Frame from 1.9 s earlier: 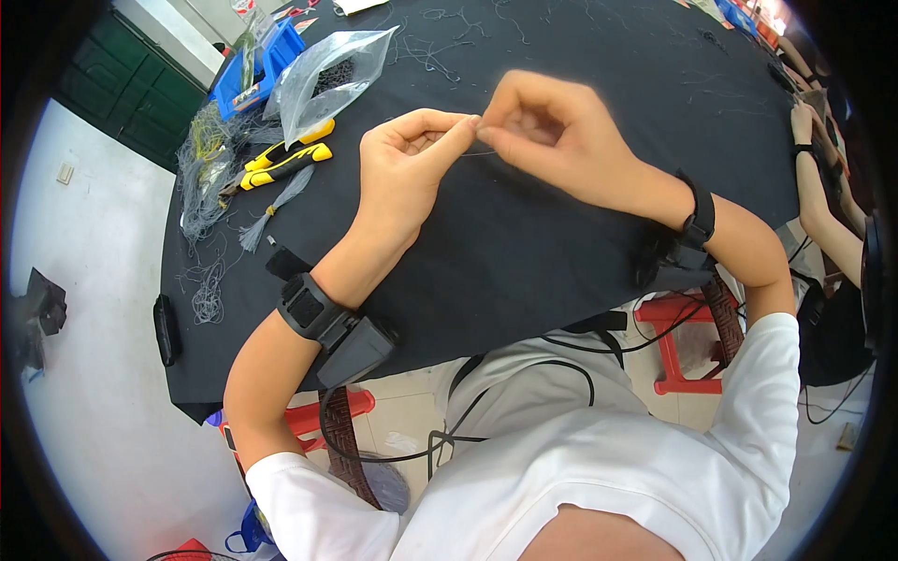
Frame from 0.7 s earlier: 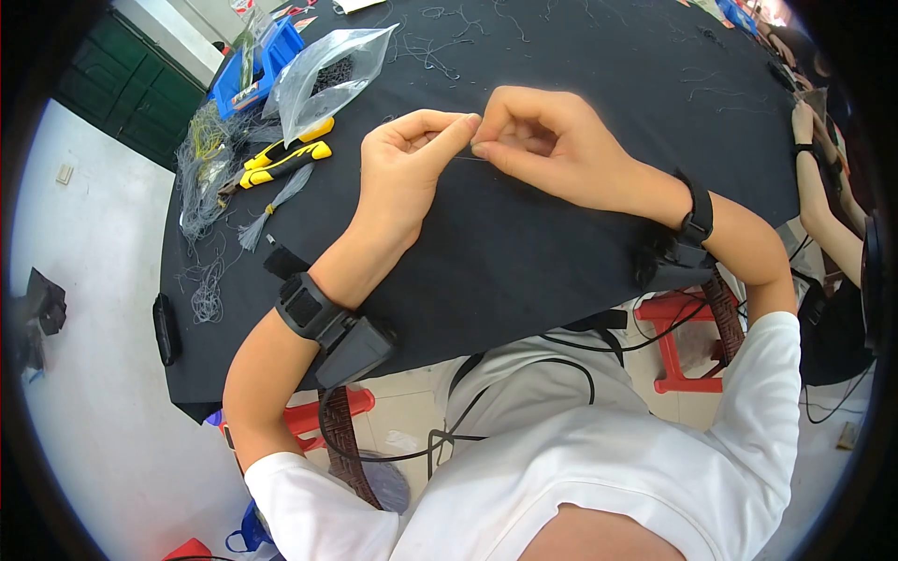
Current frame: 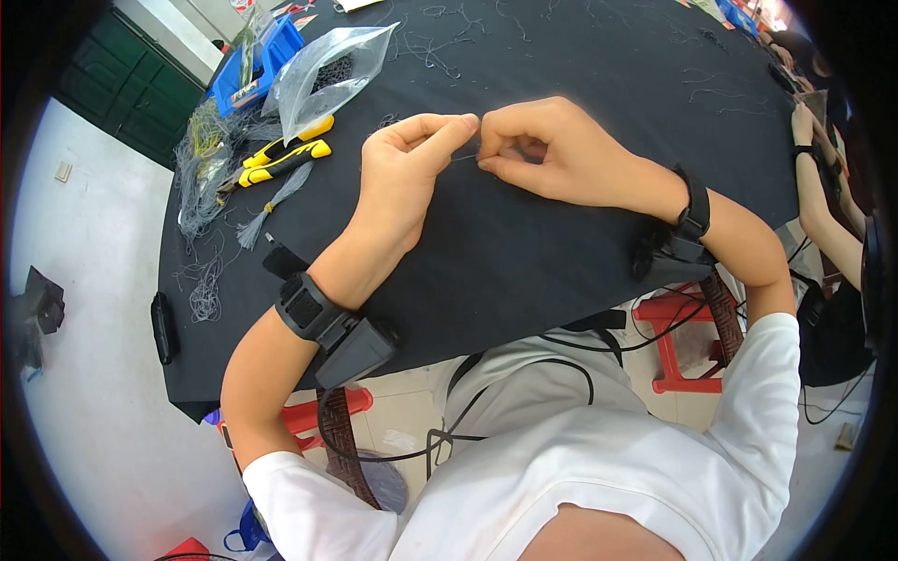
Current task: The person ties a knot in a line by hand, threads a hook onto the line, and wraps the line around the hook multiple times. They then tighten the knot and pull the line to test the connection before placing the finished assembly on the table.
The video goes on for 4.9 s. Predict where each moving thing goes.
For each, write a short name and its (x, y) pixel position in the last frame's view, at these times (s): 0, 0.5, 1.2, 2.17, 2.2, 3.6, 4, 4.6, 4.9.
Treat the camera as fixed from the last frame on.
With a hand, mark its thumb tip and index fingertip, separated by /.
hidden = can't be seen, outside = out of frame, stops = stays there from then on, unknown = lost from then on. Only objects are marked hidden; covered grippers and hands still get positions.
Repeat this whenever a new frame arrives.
thin grey fishing line with hook: (469, 156) (468, 157) (488, 149) (480, 156) (480, 156) (500, 155) (475, 197) (466, 151) (463, 175)
left hand: (468, 126)/(475, 126) (470, 125)/(479, 129) (477, 127)/(483, 130) (469, 115)/(478, 117) (470, 115)/(479, 118) (490, 132)/(495, 128) (452, 110)/(466, 112) (448, 99)/(463, 103) (452, 101)/(465, 103)
right hand: (498, 168)/(501, 163) (494, 169)/(497, 163) (496, 121)/(496, 123) (495, 138)/(509, 143) (495, 138)/(510, 143) (503, 125)/(510, 130) (490, 175)/(493, 176) (482, 195)/(482, 196) (487, 184)/(479, 191)

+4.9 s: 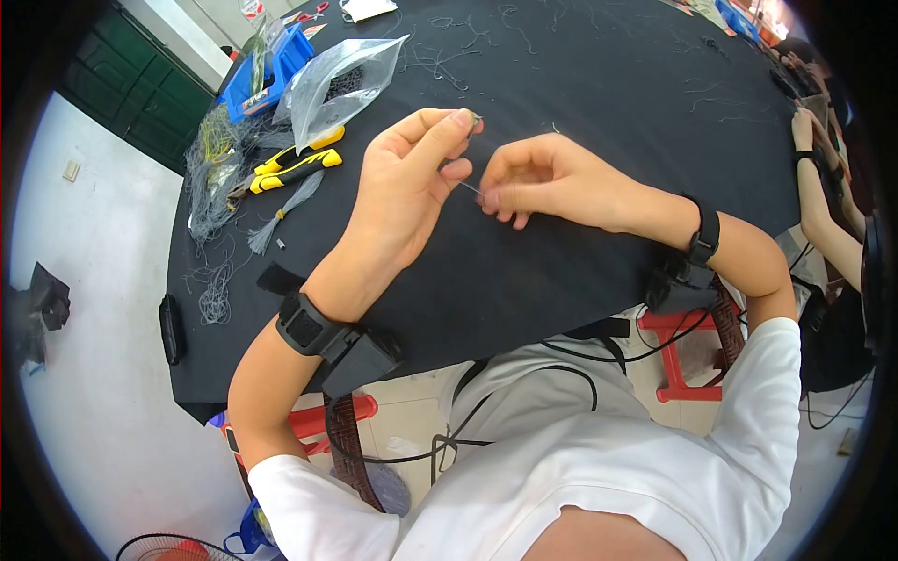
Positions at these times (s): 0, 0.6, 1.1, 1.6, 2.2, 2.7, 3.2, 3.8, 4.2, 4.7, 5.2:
thin grey fishing line with hook: (470, 187) (486, 142) (496, 147) (497, 146) (494, 143) (495, 144) (485, 136) (454, 50) (447, 48) (446, 47) (452, 36)
left hand: (460, 115)/(473, 117) (480, 134)/(484, 132) (487, 137)/(492, 136) (488, 142)/(486, 142) (482, 140)/(481, 141) (485, 145)/(480, 145) (467, 139)/(457, 136) (348, 83)/(347, 82) (334, 79)/(334, 81) (320, 82)/(319, 84) (318, 82)/(318, 82)
right hand: (493, 195)/(486, 202) (503, 147)/(493, 150) (507, 150)/(503, 160) (511, 149)/(516, 169) (514, 150)/(526, 166) (517, 152)/(524, 167) (521, 144)/(526, 161) (594, 29)/(614, 52) (607, 15)/(595, 45) (604, 28)/(615, 46) (604, 19)/(611, 39)

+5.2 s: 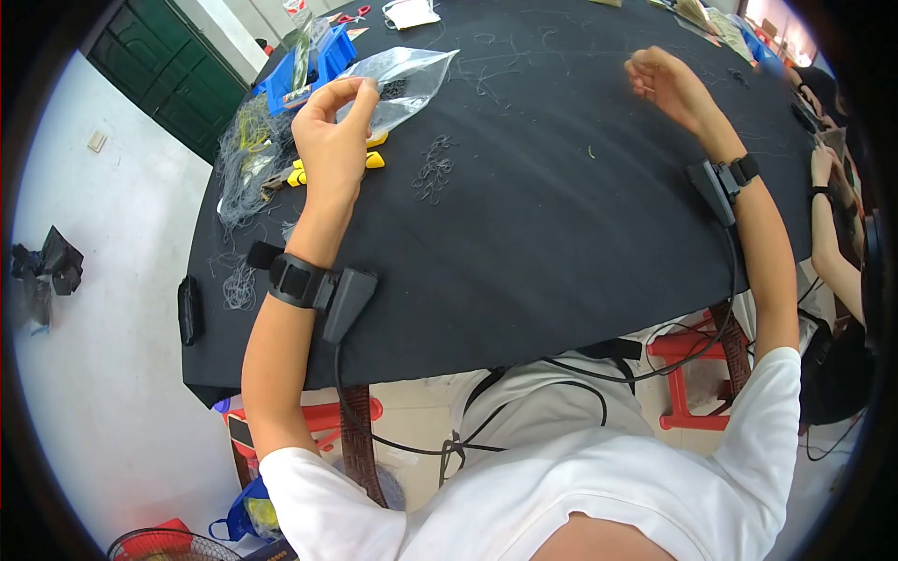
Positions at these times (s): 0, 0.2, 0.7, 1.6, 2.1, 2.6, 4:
thin grey fishing line with hook: (502, 56) (510, 71) (541, 144) (747, 195) (789, 80) hidden hidden
left hand: (374, 85)/(372, 85) (429, 92)/(425, 79) (515, 149)/(518, 135) (527, 187)/(527, 186) (517, 189)/(515, 192) (512, 170)/(504, 184) (512, 207)/(514, 216)
right hand: (641, 51)/(646, 71) (600, 72)/(602, 84) (559, 146)/(544, 140) (778, 166)/(769, 163) unknown

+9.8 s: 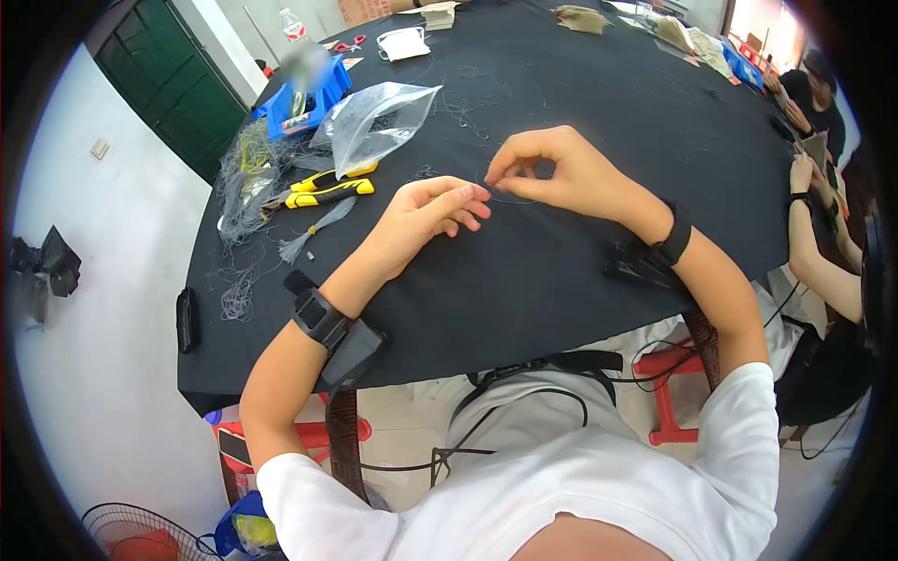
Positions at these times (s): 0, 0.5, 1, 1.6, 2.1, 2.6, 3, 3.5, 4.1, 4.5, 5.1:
thin grey fishing line with hook: (508, 201) (483, 195) (483, 205) (483, 196) (519, 203) (496, 201) (494, 201) (496, 202) (489, 207) (487, 202) (479, 207)
small dark metal fishing hook: hidden hidden hidden hidden hidden hidden hidden hidden (426, 174) (421, 157) (475, 174)
left hand: (470, 191)/(486, 197) (471, 199)/(478, 198) (475, 202)/(482, 202) (474, 193)/(484, 189) (478, 209)/(481, 213) (493, 256)/(493, 256) (499, 271)/(499, 269) (502, 277)/(501, 277) (505, 280)/(503, 280) (502, 263)/(502, 266) (458, 188)/(468, 191)
right hand: (507, 185)/(497, 178) (498, 192)/(489, 183) (493, 209)/(491, 199) (492, 197)/(493, 193) (488, 137)/(487, 134) (483, 129)/(481, 124) (490, 127)/(484, 121) (480, 125)/(479, 120) (439, 171)/(435, 165) (431, 151)/(430, 145) (493, 164)/(487, 159)

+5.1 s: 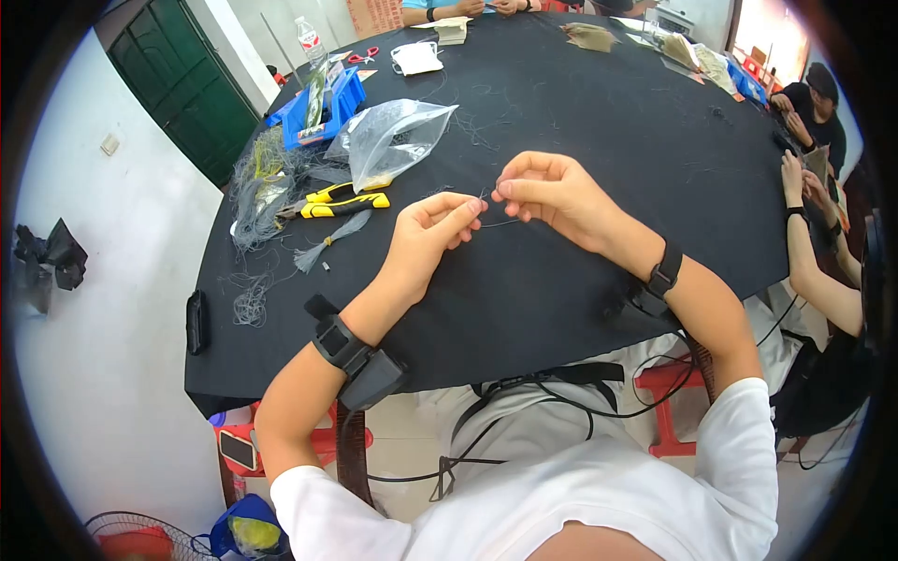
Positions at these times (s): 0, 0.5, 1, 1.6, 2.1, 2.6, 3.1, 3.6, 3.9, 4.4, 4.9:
small dark metal fishing hook: (492, 194) (485, 204) (484, 208) (485, 209) (485, 214) (483, 212) (487, 213) (490, 208) (491, 211) (484, 207) (484, 206)
right hand: (509, 185)/(504, 180) (496, 206)/(494, 201) (494, 210)/(494, 206) (496, 207)/(487, 202) (493, 214)/(490, 210) (491, 214)/(487, 210) (493, 213)/(493, 212) (498, 209)/(496, 209) (496, 210)/(497, 209) (498, 208)/(490, 206) (501, 207)/(490, 205)

